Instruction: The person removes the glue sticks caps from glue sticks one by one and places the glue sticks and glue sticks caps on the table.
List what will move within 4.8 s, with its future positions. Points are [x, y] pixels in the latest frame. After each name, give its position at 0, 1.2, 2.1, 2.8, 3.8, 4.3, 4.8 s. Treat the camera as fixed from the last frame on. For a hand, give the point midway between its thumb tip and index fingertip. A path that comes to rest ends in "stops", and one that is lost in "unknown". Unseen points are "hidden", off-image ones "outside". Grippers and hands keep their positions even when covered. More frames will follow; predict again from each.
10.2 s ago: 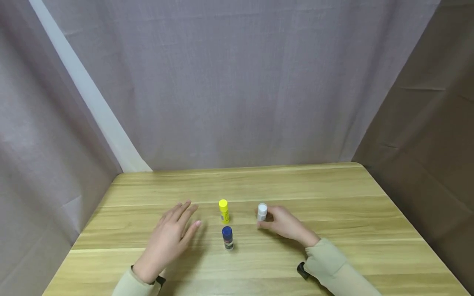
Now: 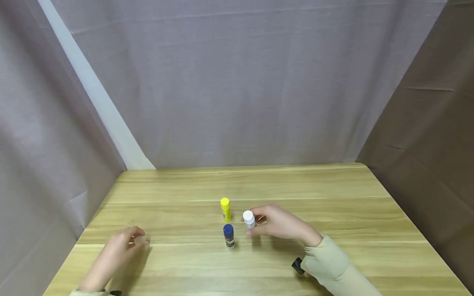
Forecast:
white glue stick: [250, 220] [255, 216] [309, 208] [321, 216] [325, 223] [330, 223] [331, 223]
left hand: [156, 237] [156, 244] [155, 246] stops
right hand: [253, 228] [257, 221] [308, 212] [320, 219] [325, 225] stops

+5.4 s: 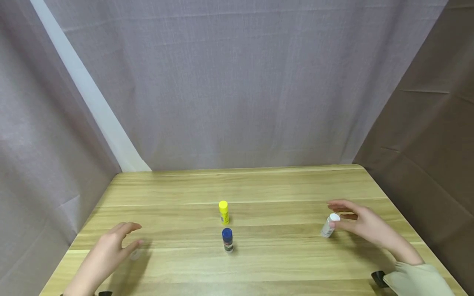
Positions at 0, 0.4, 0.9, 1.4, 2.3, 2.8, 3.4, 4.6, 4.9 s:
left hand: [152, 233] [165, 229] [185, 222] [193, 224] [202, 232] [203, 233] [205, 232] [212, 231] [220, 230]
right hand: [335, 212] [325, 204] [288, 209] [248, 226] [233, 243] [232, 245] [232, 243] [237, 238] [235, 242]

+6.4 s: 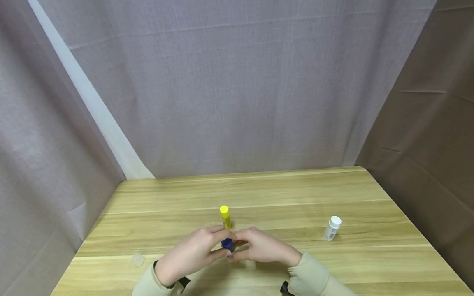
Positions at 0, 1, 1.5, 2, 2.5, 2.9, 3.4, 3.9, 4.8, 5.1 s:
blue glue stick cap: [228, 244] [229, 244] [228, 244] [228, 244] [228, 245] [225, 237] [224, 237] [227, 245] [224, 232] [223, 226]
left hand: [242, 246] [243, 247] [242, 248] [242, 249] [242, 249] [240, 243] [239, 242] [241, 247] [239, 237] [238, 230]

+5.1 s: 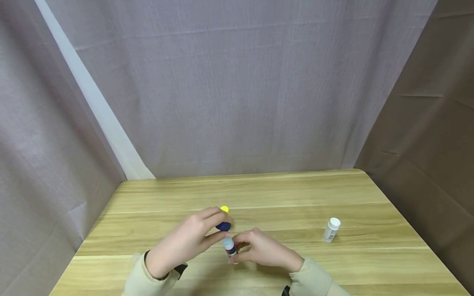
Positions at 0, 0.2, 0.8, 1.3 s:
blue glue stick: [231, 249] [231, 249] [234, 248] [240, 245]
blue glue stick cap: [223, 226] [223, 224] [201, 215] [162, 223]
left hand: [238, 230] [238, 228] [219, 218] [181, 222]
right hand: [236, 255] [237, 256] [239, 255] [245, 252]

